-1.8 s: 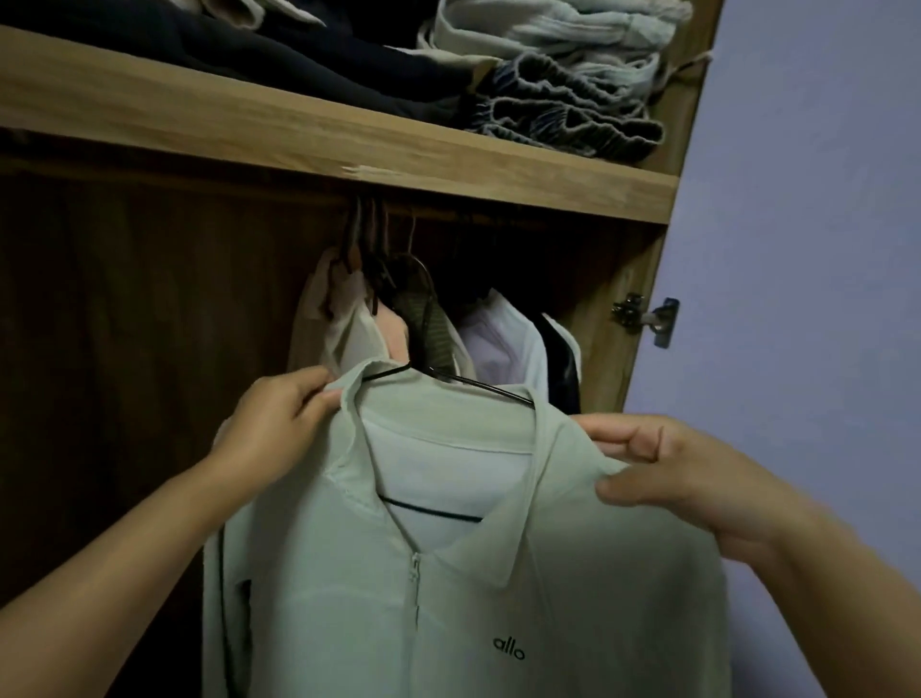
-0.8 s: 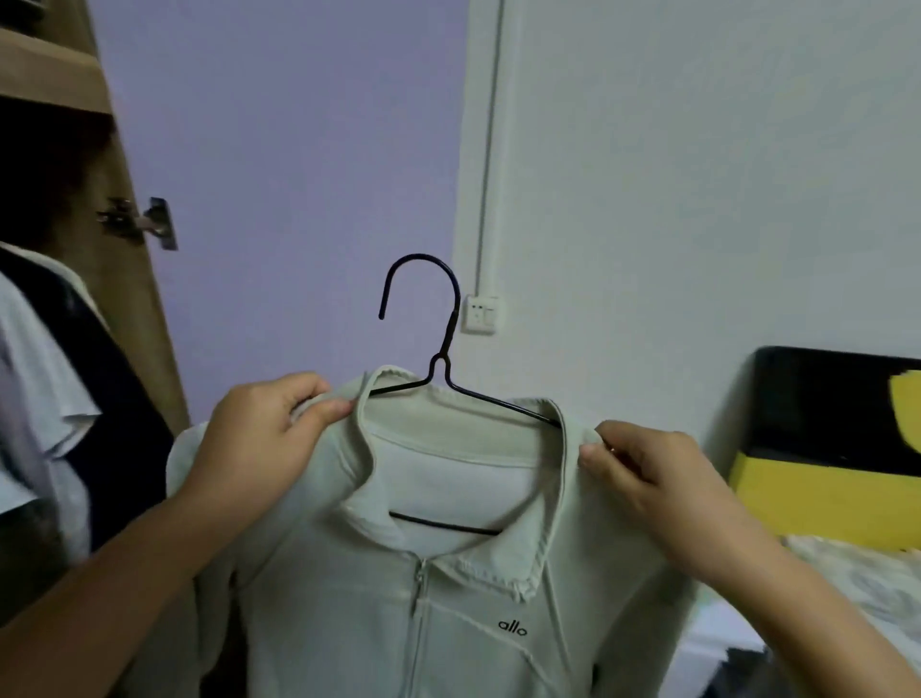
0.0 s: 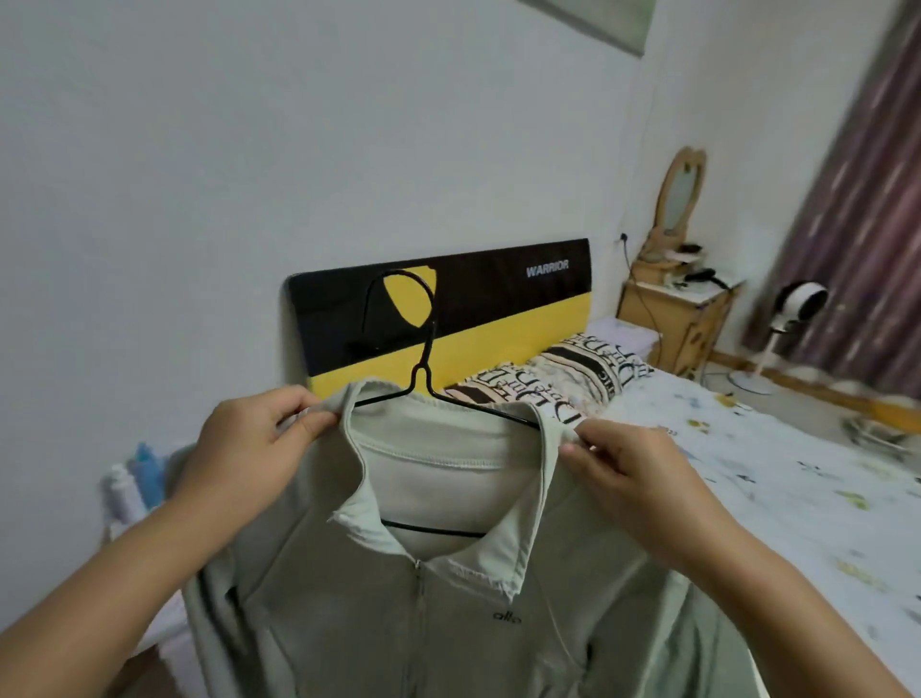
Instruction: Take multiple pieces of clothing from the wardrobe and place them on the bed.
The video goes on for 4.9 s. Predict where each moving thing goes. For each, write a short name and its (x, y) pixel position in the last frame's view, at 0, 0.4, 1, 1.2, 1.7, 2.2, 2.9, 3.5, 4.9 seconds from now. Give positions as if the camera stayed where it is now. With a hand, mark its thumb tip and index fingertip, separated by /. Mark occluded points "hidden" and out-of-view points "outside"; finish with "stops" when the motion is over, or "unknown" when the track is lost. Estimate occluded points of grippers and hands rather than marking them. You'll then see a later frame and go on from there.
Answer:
pale green zip jacket on hanger: (432, 583) (536, 578) (616, 570) (633, 542) (625, 547) (593, 598) (578, 615) (578, 615) hidden
left hand: (331, 414)/(325, 430) (486, 405)/(482, 416) (602, 404)/(594, 414) (628, 396)/(624, 405) (634, 414)/(624, 421) (612, 483)/(613, 468) (616, 468)/(610, 472) (508, 392)/(506, 394) unknown
right hand: (555, 439)/(605, 473) (680, 490)/(724, 529) (751, 480)/(753, 501) (759, 458)/(762, 471) (730, 450)/(736, 462) (692, 504)/(691, 513) (668, 498)/(661, 499) (551, 405)/(545, 402) outside

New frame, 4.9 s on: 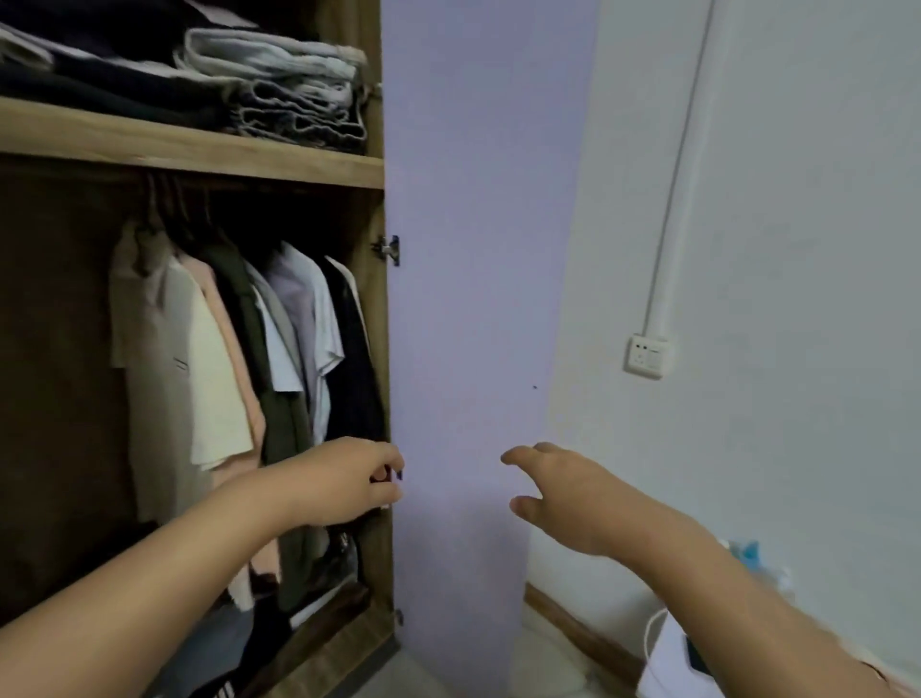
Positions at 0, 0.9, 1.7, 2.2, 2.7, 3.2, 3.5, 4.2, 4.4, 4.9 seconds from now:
cream polo shirt on hanger: (176, 381) (176, 381) (142, 345) (123, 312) (192, 342) (271, 386) (307, 398) (414, 478) (480, 523) outside
left hand: (408, 486)/(413, 461) (165, 338)/(161, 327) (80, 285)/(85, 272) (45, 265)/(54, 252) (72, 258)/(70, 242) (168, 298)/(159, 313) (212, 302)/(209, 320) (359, 343)/(358, 361) (433, 368)/(426, 384) (831, 565)/(789, 566)
right hand: (503, 487)/(491, 439) (219, 321)/(209, 291) (107, 268)/(126, 262) (126, 250)/(110, 208) (223, 294)/(179, 258) (324, 322)/(289, 299) (341, 298)/(335, 307) (491, 386)/(504, 412) (583, 433)/(600, 466) outside

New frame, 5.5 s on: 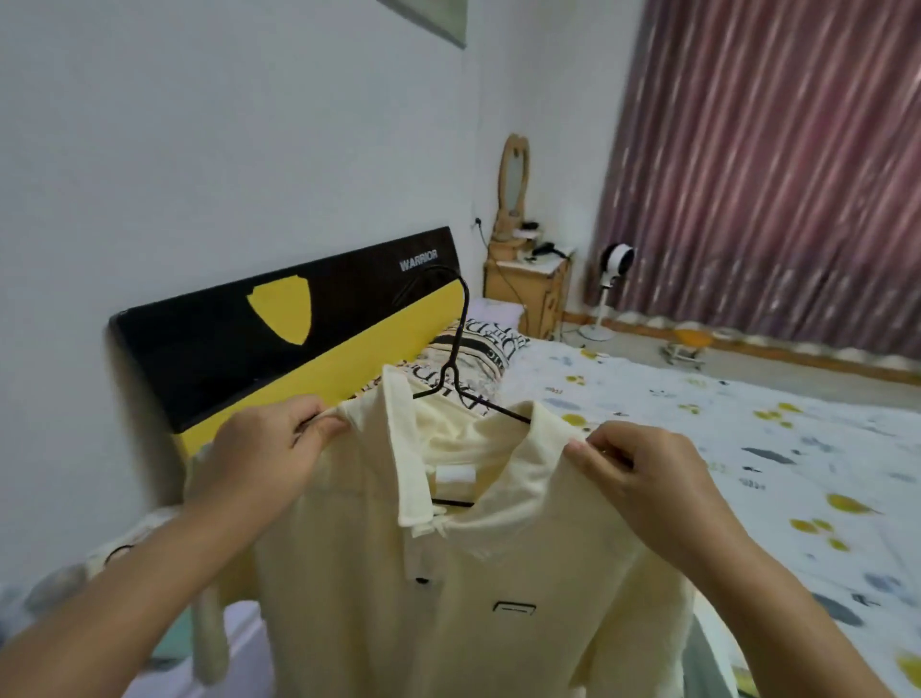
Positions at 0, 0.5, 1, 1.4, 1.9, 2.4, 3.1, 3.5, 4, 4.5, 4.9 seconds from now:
cream polo shirt on hanger: (453, 576) (573, 554) (594, 497) (577, 472) (559, 457) (542, 512) (540, 528) (540, 528) (540, 528) (540, 528) hidden
left hand: (345, 412)/(329, 438) (487, 405)/(475, 422) (532, 398)/(524, 412) (533, 395)/(526, 406) (530, 391)/(522, 398) (523, 447)/(521, 440) (539, 403)/(535, 407) (539, 370)/(532, 370) (483, 379)/(469, 373) (223, 513)/(197, 489) outside
right hand: (565, 437)/(589, 475) (699, 451)/(717, 481) (673, 429)/(694, 449) (642, 413)/(657, 423) (608, 406)/(615, 417) (580, 473)/(581, 465) (583, 418)/(581, 422) (592, 377)/(583, 377) (535, 372)/(519, 358) (298, 450)/(264, 420) outside

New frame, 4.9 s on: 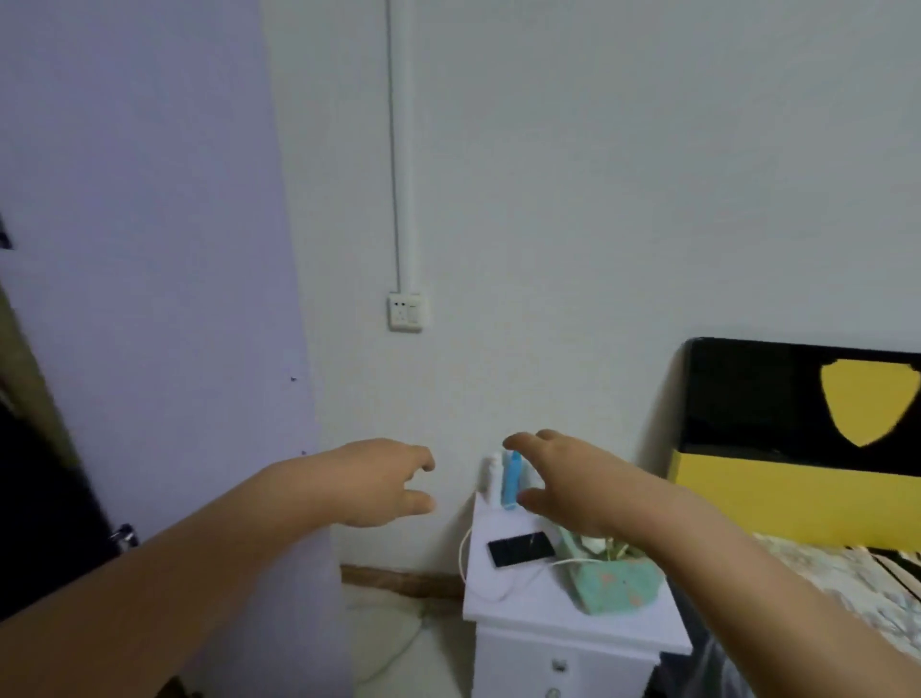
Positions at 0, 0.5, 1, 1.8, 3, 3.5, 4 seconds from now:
left hand: (443, 494)/(441, 458) (195, 448)/(186, 415) outside outside unknown
right hand: (509, 483)/(493, 427) (272, 405)/(246, 366) outside outside outside unknown

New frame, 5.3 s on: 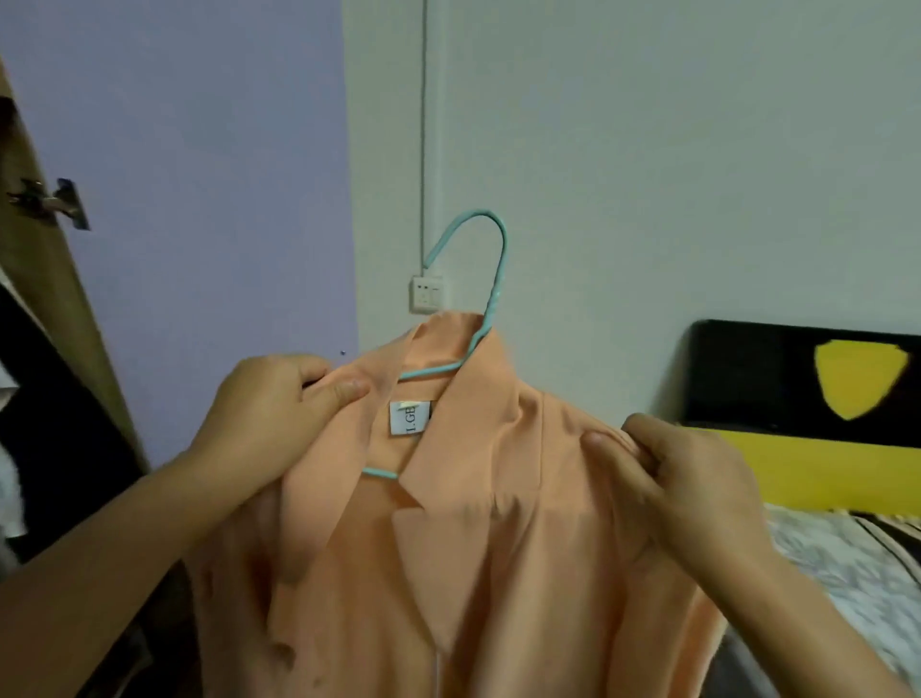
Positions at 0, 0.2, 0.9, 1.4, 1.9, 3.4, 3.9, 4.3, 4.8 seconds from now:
peach blazer on hanger: (460, 547) (577, 595) outside outside outside outside outside outside outside
left hand: (368, 369)/(303, 404) (508, 402)/(434, 425) outside outside outside outside outside outside outside
right hand: (582, 440)/(660, 479) (759, 513)/(859, 585) unknown

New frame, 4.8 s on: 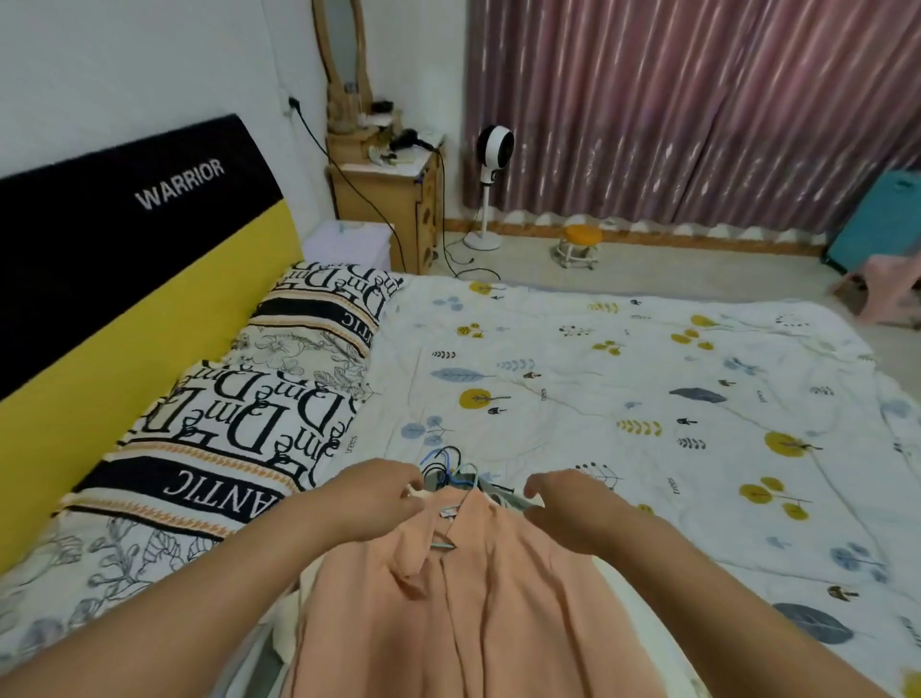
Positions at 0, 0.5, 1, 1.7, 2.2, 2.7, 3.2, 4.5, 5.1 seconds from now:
left hand: (427, 494)/(427, 481) outside/(343, 612) unknown
right hand: (524, 497)/(526, 488) (484, 658)/(462, 572) unknown

